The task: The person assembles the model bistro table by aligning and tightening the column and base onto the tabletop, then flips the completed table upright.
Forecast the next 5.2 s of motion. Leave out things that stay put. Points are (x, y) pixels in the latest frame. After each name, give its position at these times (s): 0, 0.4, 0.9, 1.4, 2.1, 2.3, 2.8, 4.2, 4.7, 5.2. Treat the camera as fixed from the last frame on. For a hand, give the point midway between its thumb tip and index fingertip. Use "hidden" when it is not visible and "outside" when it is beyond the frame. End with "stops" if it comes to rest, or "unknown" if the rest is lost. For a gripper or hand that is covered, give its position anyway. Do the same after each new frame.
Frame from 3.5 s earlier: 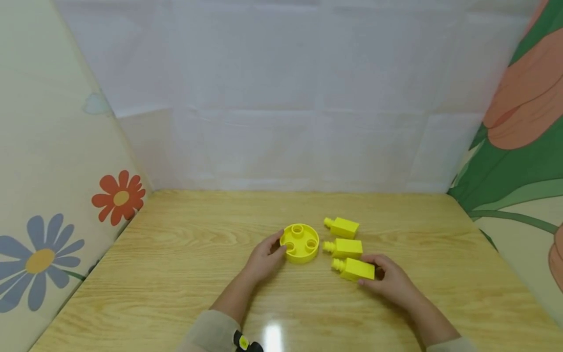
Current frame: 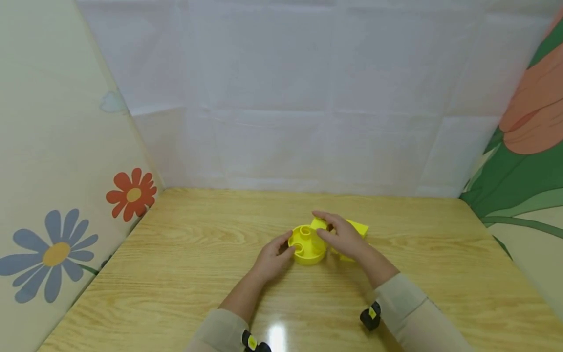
right hand: (296, 220) (299, 220) (306, 222) (308, 223) (314, 229) (318, 230) (309, 233) (295, 231) (295, 228) (297, 225)

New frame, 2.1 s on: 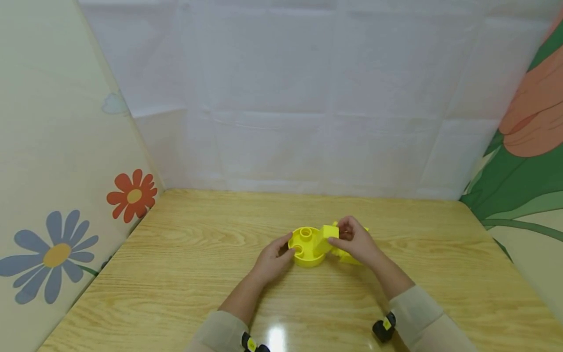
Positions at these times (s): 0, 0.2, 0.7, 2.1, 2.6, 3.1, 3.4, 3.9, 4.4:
right hand: (314, 231) (317, 232) (309, 235) (295, 233) (295, 230) (296, 227) (295, 224) (297, 224) (305, 226)

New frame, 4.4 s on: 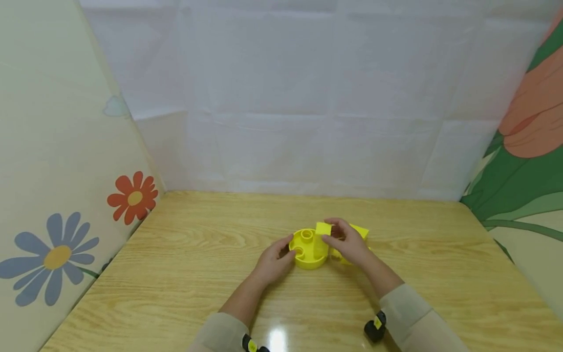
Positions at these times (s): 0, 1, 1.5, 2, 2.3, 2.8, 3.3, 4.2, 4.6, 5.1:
yellow square leg with threaded tip: (322, 238) (325, 241) (326, 242) (325, 242) (325, 242) (323, 243) (323, 242) (307, 245) (303, 245) (300, 245)
yellow square leg with threaded tip: (340, 257) (340, 257) (340, 257) (340, 257) (340, 257) (340, 257) (355, 254) (354, 255) (353, 254) (352, 241)
left hand: (276, 241) (276, 241) (276, 241) (277, 241) (276, 240) (273, 235) (304, 236) (291, 237) (292, 238) (286, 236)
right hand: (305, 228) (312, 233) (308, 234) (307, 234) (308, 234) (321, 231) (343, 242) (341, 249) (339, 252) (337, 239)

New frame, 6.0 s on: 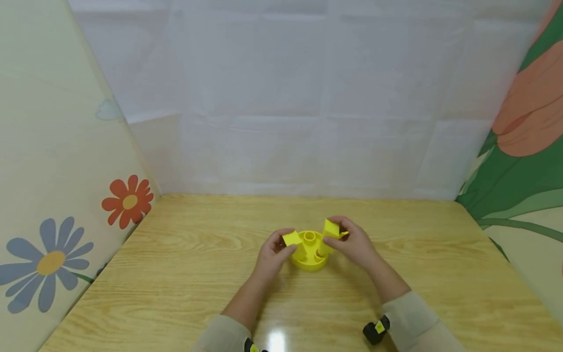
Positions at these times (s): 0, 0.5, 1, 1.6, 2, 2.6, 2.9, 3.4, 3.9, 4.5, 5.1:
yellow square leg with threaded tip: (329, 237) (320, 239) (319, 240) (321, 239) (321, 239) (324, 239) (326, 241) (327, 244) (326, 246) (324, 248) (318, 247)
right hand: (307, 228) (297, 233) (296, 233) (299, 228) (303, 227) (307, 229) (311, 233) (315, 238) (314, 242) (306, 243) (301, 243)

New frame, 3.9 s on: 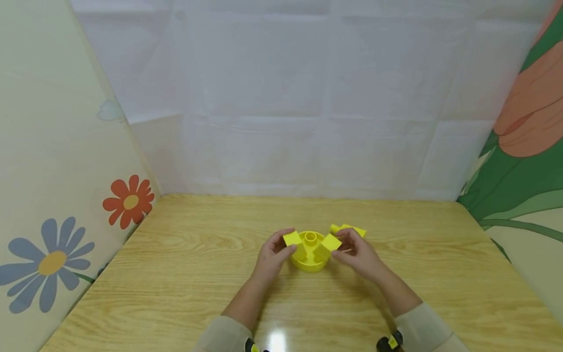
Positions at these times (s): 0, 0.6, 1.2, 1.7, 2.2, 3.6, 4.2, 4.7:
yellow square leg with threaded tip: (327, 246) (325, 248) (319, 247) (316, 244) (317, 242) (324, 241) (327, 243) (327, 246)
right hand: (315, 242) (307, 243) (302, 243) (294, 237) (299, 235) (308, 232) (311, 236) (312, 238)

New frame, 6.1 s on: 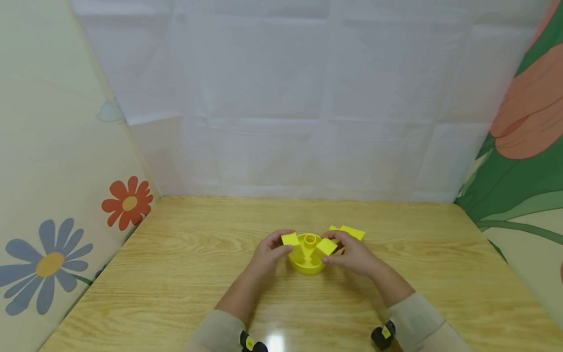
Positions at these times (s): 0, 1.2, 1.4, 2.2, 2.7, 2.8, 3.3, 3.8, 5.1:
round yellow tabletop with sockets: (308, 253) (296, 242) (295, 240) (308, 253) (310, 254) (310, 254) (310, 255) (309, 262) (309, 261)
yellow square leg with threaded tip: (293, 245) (296, 223) (299, 222) (296, 242) (294, 243) (294, 243) (293, 243) (294, 241) (299, 235)
yellow square leg with threaded tip: (324, 250) (324, 239) (324, 242) (327, 250) (325, 251) (325, 251) (321, 254) (307, 268) (301, 263)
yellow square leg with threaded tip: (350, 234) (350, 234) (350, 234) (350, 234) (350, 234) (350, 234) (349, 235) (349, 235) (335, 245)
right hand: (303, 246) (306, 237) (305, 238) (304, 248) (302, 250) (302, 250) (335, 227) (335, 236) (315, 235)

